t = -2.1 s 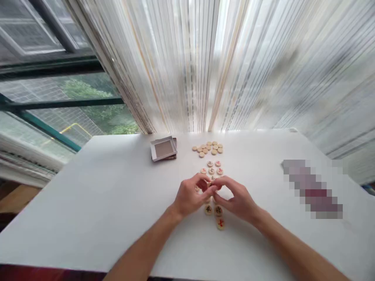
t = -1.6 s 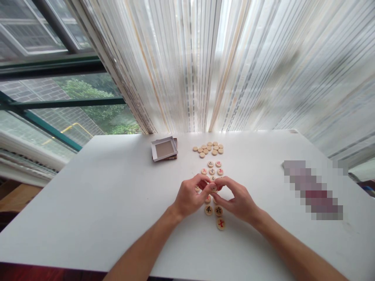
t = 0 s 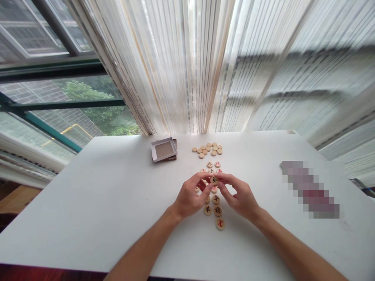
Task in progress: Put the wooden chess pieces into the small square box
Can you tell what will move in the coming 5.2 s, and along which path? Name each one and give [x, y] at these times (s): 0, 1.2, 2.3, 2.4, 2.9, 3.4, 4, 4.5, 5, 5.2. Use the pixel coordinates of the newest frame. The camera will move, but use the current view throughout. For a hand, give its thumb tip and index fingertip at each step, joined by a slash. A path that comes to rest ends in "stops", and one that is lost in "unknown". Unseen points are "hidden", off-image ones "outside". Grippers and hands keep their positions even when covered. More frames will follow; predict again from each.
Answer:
round wooden chess piece with black character: [214, 180] [214, 182] [212, 187] [213, 187] [215, 183] [215, 184] [215, 185] [231, 171] [226, 189] [224, 190]
left hand: [213, 186]/[214, 176] [213, 189]/[215, 178] [214, 186]/[212, 183] [213, 185]/[212, 183] [213, 187]/[214, 177] [215, 189]/[216, 179] [215, 191]/[217, 180] [194, 170]/[196, 166] [189, 165]/[191, 164] [190, 165]/[191, 165]
right hand: [219, 184]/[214, 176] [219, 187]/[216, 179] [214, 193]/[213, 187] [214, 192]/[213, 186] [215, 189]/[215, 179] [217, 185]/[216, 180] [217, 184]/[216, 182] [231, 171]/[230, 169] [225, 188]/[228, 190] [224, 188]/[228, 191]

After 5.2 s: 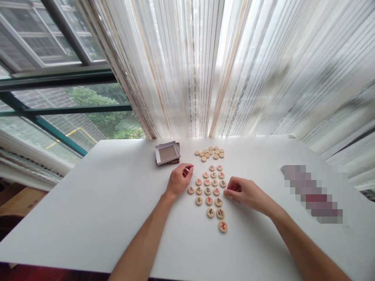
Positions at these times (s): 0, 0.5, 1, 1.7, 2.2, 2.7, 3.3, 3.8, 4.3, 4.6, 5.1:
round wooden chess piece with black character: [197, 153] [197, 153] [197, 153] [197, 153] [199, 153] [213, 175] [217, 184] stops
left hand: [193, 168]/[194, 168] [192, 168]/[194, 167] [192, 168]/[193, 167] [197, 163]/[199, 155] [198, 154]/[200, 153] [214, 181]/[216, 178] [216, 189]/[217, 183] [214, 189]/[218, 182] [216, 191]/[218, 180] [216, 191]/[217, 178] [218, 191]/[217, 177]
right hand: [226, 191]/[230, 194] [226, 186]/[238, 192] [226, 185]/[236, 191] [235, 165]/[237, 172] [234, 165]/[237, 172] [224, 181]/[223, 179] [220, 191]/[215, 185] [221, 187]/[217, 183] [222, 187]/[219, 183] [221, 189]/[218, 181] [221, 185]/[218, 177]

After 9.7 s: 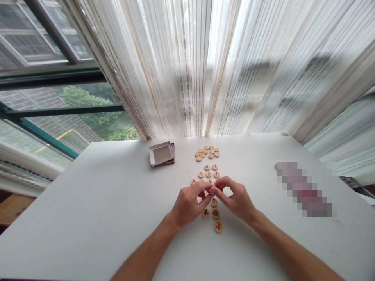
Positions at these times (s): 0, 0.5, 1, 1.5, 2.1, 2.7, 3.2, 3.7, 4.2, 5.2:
left hand: [212, 196]/[214, 188] [211, 194]/[211, 184] [210, 192]/[211, 181] [209, 189]/[211, 181] [213, 193]/[209, 187] [208, 187]/[209, 185] [210, 192]/[210, 182] [211, 194]/[212, 183] [214, 198]/[214, 188] [210, 192]/[212, 181]
right hand: [214, 189]/[216, 189] [216, 191]/[213, 185] [216, 191]/[212, 183] [214, 192]/[211, 184] [213, 197]/[209, 190] [213, 195]/[211, 187] [215, 192]/[211, 182] [216, 190]/[212, 183] [214, 190]/[215, 190] [217, 191]/[212, 182]

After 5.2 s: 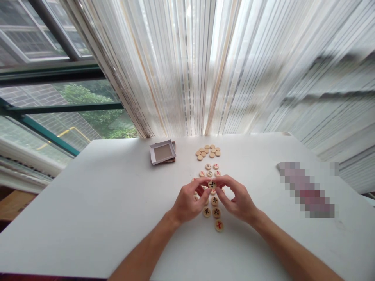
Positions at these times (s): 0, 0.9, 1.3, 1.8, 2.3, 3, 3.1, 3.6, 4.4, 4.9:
left hand: [210, 190]/[212, 179] [212, 189]/[209, 184] [210, 190]/[212, 180] [212, 193]/[212, 181] [213, 197]/[215, 187] [213, 195]/[212, 184] [213, 194]/[211, 182] [210, 191]/[211, 181] [211, 190]/[209, 185] [209, 188]/[210, 181]
right hand: [217, 189]/[213, 181] [213, 195]/[210, 188] [214, 191]/[212, 181] [217, 188]/[212, 181] [213, 189]/[215, 188] [217, 188]/[215, 185] [217, 190]/[214, 184] [215, 190]/[212, 183] [213, 195]/[210, 188] [215, 189]/[213, 183]

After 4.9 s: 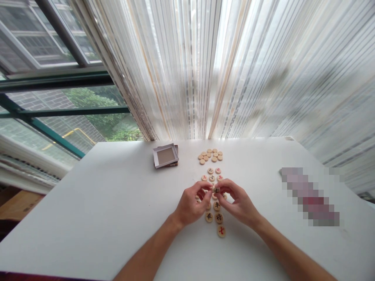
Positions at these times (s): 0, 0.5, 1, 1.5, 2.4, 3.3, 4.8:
round wooden chess piece with black character: [216, 190] [223, 183] [230, 179] [230, 208] [225, 206] stops
left hand: [212, 193]/[213, 186] [197, 179]/[199, 176] [190, 171]/[191, 173] [191, 172]/[192, 173] [192, 172]/[193, 174] [199, 181]/[199, 176] [217, 205]/[217, 191]
right hand: [218, 194]/[216, 188] [224, 182]/[223, 180] [229, 178]/[230, 177] [229, 205]/[229, 208] [226, 202]/[231, 206] [226, 202]/[230, 206] [225, 223]/[219, 222]

